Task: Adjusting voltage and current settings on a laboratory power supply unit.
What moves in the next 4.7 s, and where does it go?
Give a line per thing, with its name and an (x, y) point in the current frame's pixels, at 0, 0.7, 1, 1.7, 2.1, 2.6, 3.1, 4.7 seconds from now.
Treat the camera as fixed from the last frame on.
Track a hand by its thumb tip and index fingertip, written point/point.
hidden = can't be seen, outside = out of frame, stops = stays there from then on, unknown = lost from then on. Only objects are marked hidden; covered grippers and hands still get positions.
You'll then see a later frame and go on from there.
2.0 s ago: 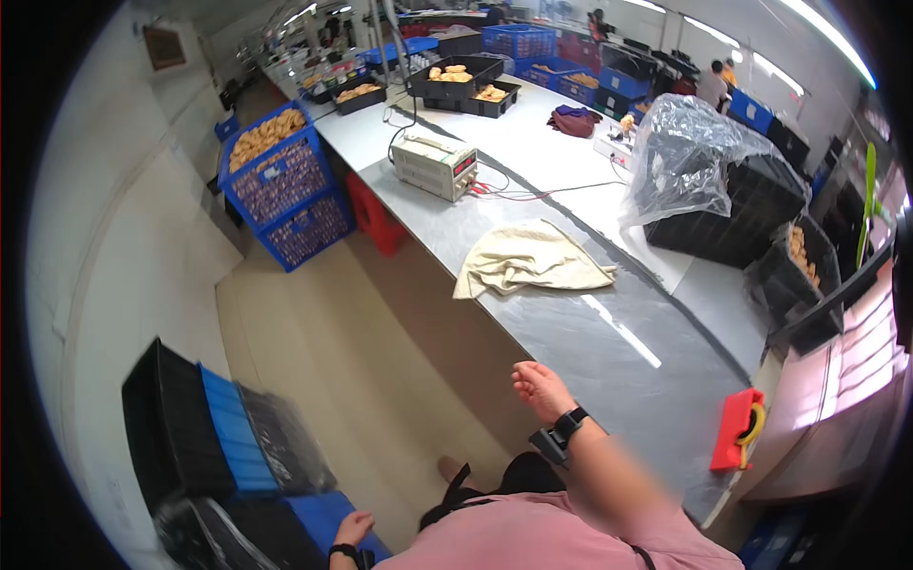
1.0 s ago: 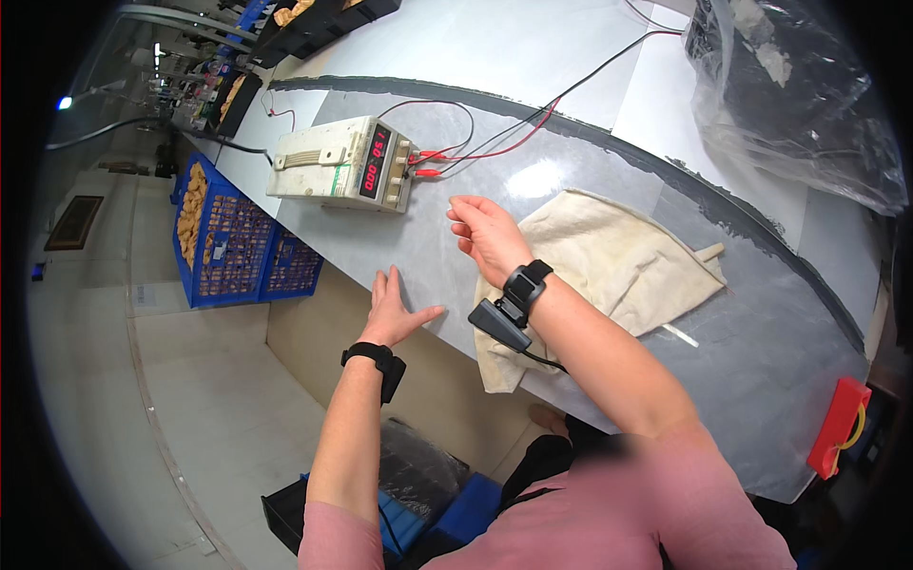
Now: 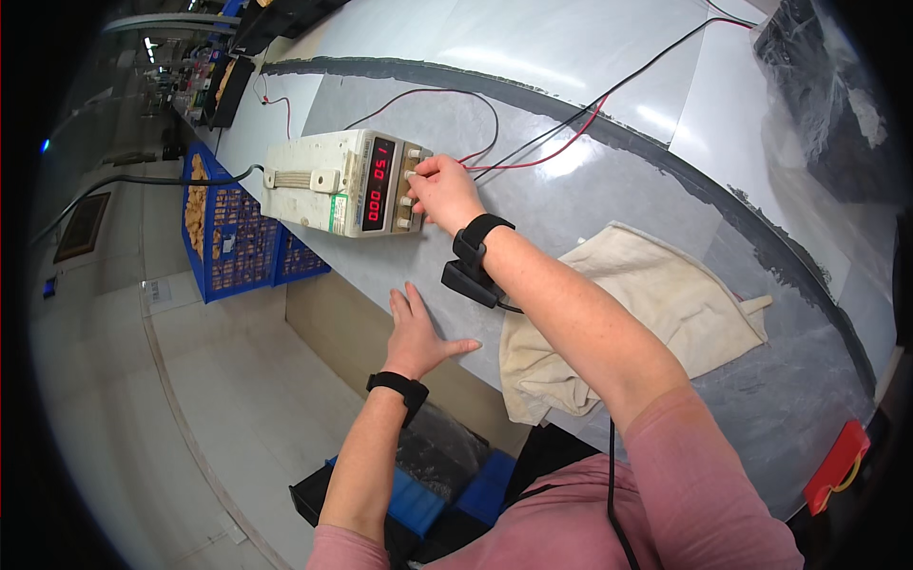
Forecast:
right hand: (406, 176)/(416, 171) (411, 173)/(415, 180) (408, 174)/(413, 178) (411, 173)/(416, 180) (411, 173)/(417, 182) (411, 173)/(417, 180) (410, 175)/(416, 176) (413, 149)/(419, 161)

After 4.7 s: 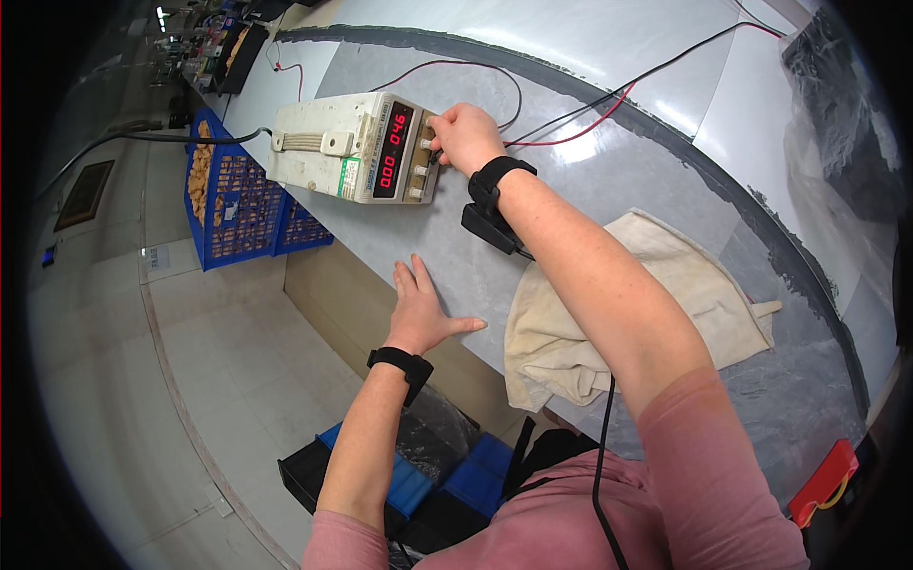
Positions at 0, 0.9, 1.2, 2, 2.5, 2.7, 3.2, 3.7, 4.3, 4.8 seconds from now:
right hand: (431, 118)/(436, 131) (431, 117)/(436, 132) (432, 117)/(437, 134) (430, 121)/(440, 128) (429, 120)/(441, 126) (429, 120)/(440, 129) (433, 116)/(441, 127) (433, 117)/(441, 133) (438, 123)/(453, 126) (430, 150)/(441, 146)

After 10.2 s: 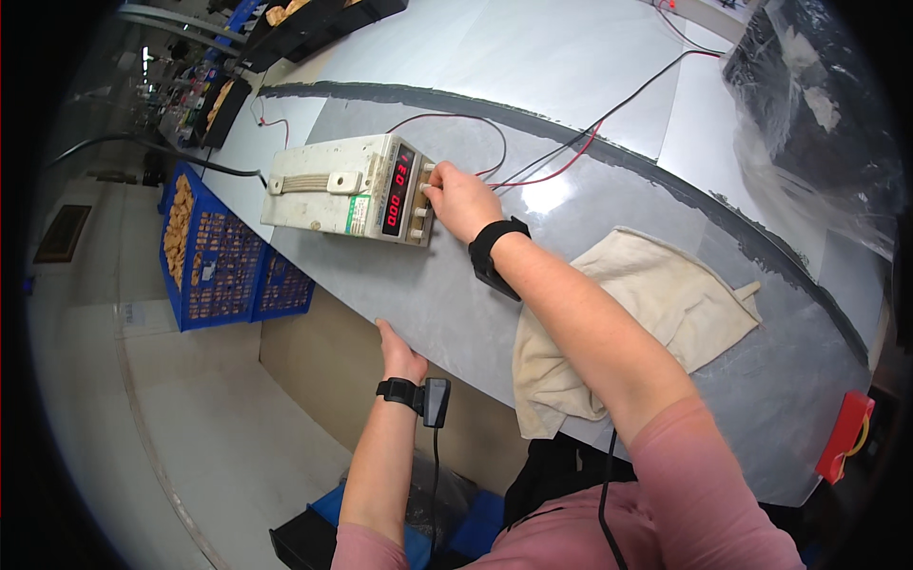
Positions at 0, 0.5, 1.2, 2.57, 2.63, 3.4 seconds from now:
left hand: (379, 315)/(406, 311) (381, 314)/(394, 320) (375, 322)/(386, 332) (371, 328)/(377, 342) stops

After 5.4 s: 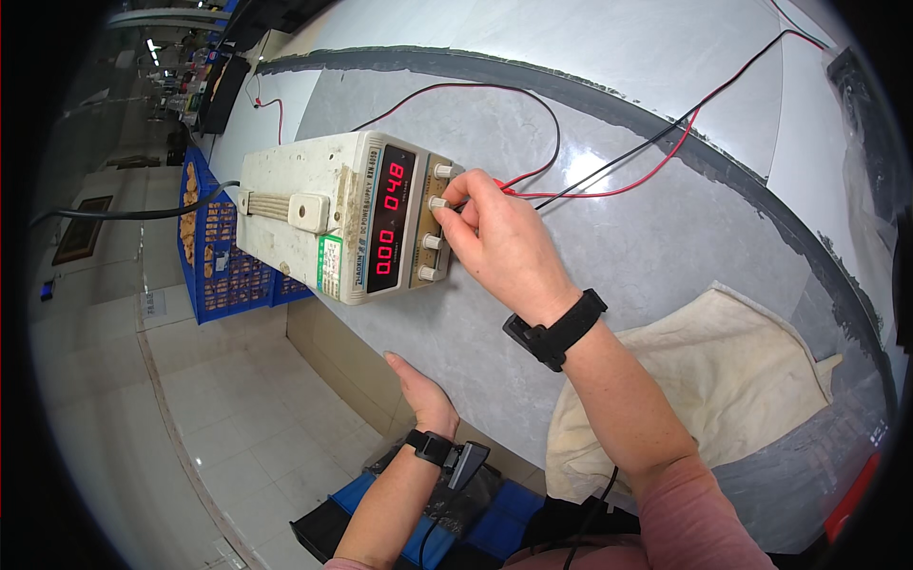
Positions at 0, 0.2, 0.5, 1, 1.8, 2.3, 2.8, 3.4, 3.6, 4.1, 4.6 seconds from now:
right hand: (444, 213)/(459, 204) (444, 213)/(459, 204) (444, 213)/(459, 204) (445, 211)/(459, 203) (445, 206)/(459, 207) (445, 208)/(459, 206) (445, 209)/(458, 204) (443, 208)/(457, 206) (444, 208)/(459, 205) (455, 192)/(468, 181) (458, 183)/(464, 180)

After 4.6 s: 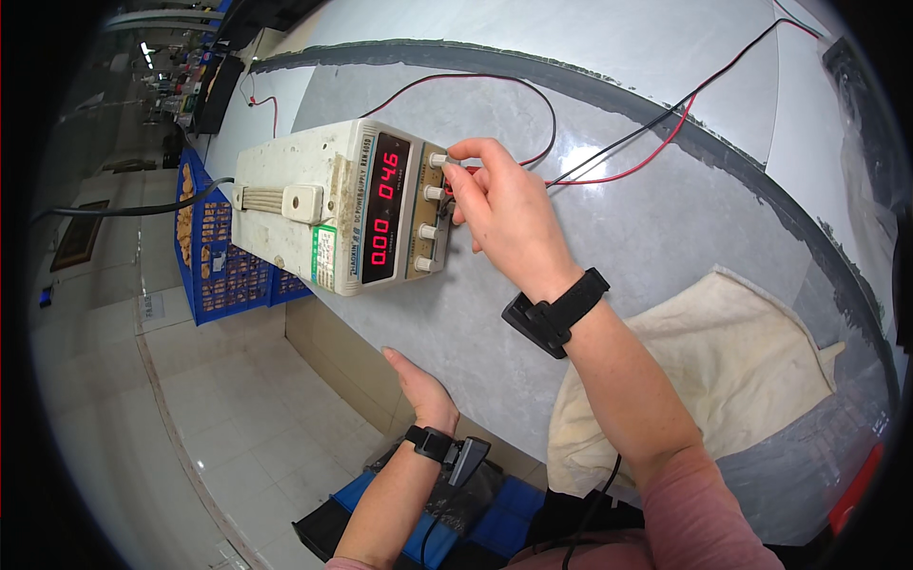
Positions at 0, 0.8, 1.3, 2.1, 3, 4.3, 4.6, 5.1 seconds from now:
right hand: (451, 172)/(457, 170) (448, 170)/(444, 166) (446, 169)/(449, 163) (446, 168)/(448, 154) (447, 169)/(448, 166) (447, 167)/(451, 168) (447, 162)/(457, 158) (449, 192)/(461, 186)

